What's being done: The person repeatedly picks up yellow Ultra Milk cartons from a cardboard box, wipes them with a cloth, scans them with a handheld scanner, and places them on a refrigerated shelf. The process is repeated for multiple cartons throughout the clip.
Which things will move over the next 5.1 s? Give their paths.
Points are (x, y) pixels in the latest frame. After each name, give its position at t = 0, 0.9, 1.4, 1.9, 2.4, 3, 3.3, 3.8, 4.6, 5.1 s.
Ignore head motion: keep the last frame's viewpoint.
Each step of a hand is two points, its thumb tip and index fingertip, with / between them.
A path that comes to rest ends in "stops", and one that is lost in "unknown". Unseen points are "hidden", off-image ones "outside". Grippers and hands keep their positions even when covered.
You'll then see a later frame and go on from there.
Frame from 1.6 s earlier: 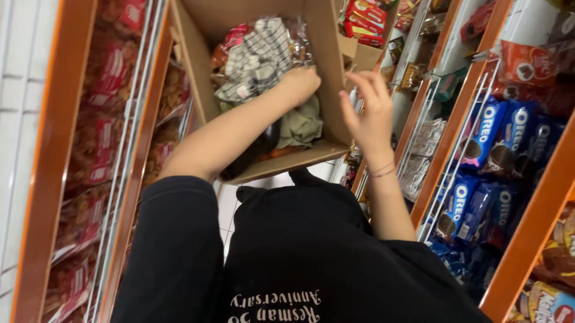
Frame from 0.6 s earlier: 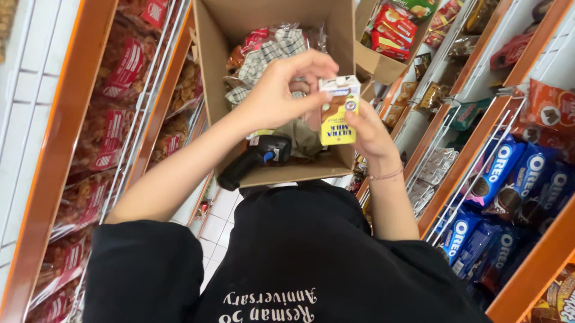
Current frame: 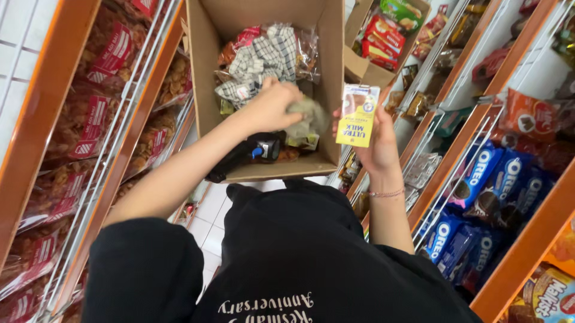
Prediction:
yellow Ultra Milk carton: (357, 116) (284, 95) (294, 89) (295, 109) (258, 144) (320, 109) (344, 93) (338, 113) (308, 86) (303, 108)
olive green cloth: (305, 119) (254, 164) (284, 132) (252, 120) (224, 103) (264, 131) (281, 135) (286, 121) stops
black and white checkered cloth: (259, 63) (259, 63) (259, 63) (259, 63) (259, 63) (259, 63) (259, 63) (253, 68) (262, 113) (249, 149)
left hand: (298, 118)/(300, 108) (264, 164)/(249, 134) (278, 153)/(280, 133) (267, 137)/(266, 109) (246, 144)/(235, 93) (272, 141)/(274, 117) (287, 152)/(289, 134) (240, 108)/(262, 76) (290, 162)/(292, 125) (273, 165)/(270, 140)
right hand: (382, 105)/(348, 100) (307, 89)/(281, 87) (320, 93)/(290, 81) (307, 105)/(291, 91) (274, 121)/(269, 120) (318, 127)/(316, 74) (347, 91)/(333, 77) (340, 113)/(342, 88) (318, 92)/(323, 52) (329, 90)/(298, 79)

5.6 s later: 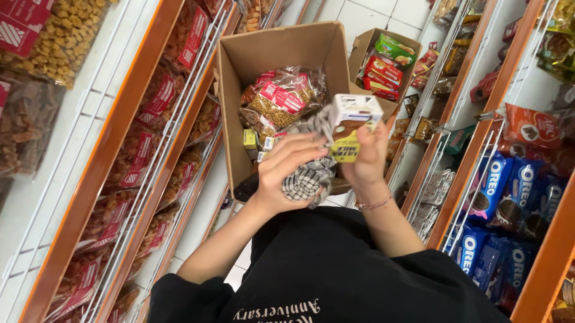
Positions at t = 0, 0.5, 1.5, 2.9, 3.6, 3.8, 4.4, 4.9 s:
yellow Ultra Milk carton: (353, 127) (362, 136) (363, 117) (376, 93) (376, 102) (376, 101) (349, 89) (262, 128)
black and white checkered cloth: (305, 161) (304, 143) (316, 143) (120, 297) stops
black handheld barcode scanner: (246, 188) hidden hidden (275, 112) (352, 184) (358, 185) (280, 145) (252, 202)
left hand: (323, 182)/(322, 147) (312, 187)/(336, 145) (331, 141)/(328, 111) (293, 154)/(292, 125) (347, 233)/(367, 177) (352, 233)/(371, 185) (279, 164)/(281, 134) (258, 171)/(226, 130)
right hand: (362, 130)/(350, 108) (350, 149)/(355, 119) (381, 114)/(355, 91) (398, 97)/(375, 91) (385, 100)/(354, 96) (389, 97)/(354, 94) (377, 84)/(352, 79) (300, 122)/(272, 101)

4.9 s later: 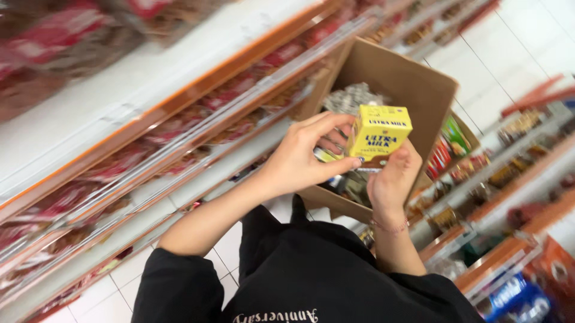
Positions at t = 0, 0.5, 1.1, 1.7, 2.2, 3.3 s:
yellow Ultra Milk carton: (378, 137) (172, 138) outside outside outside outside
left hand: (357, 164)/(356, 121) (148, 189)/(96, 129) outside outside outside (40, 179)/outside
right hand: (405, 153)/(383, 126) (185, 166)/(201, 118) outside outside outside (53, 133)/(14, 91)

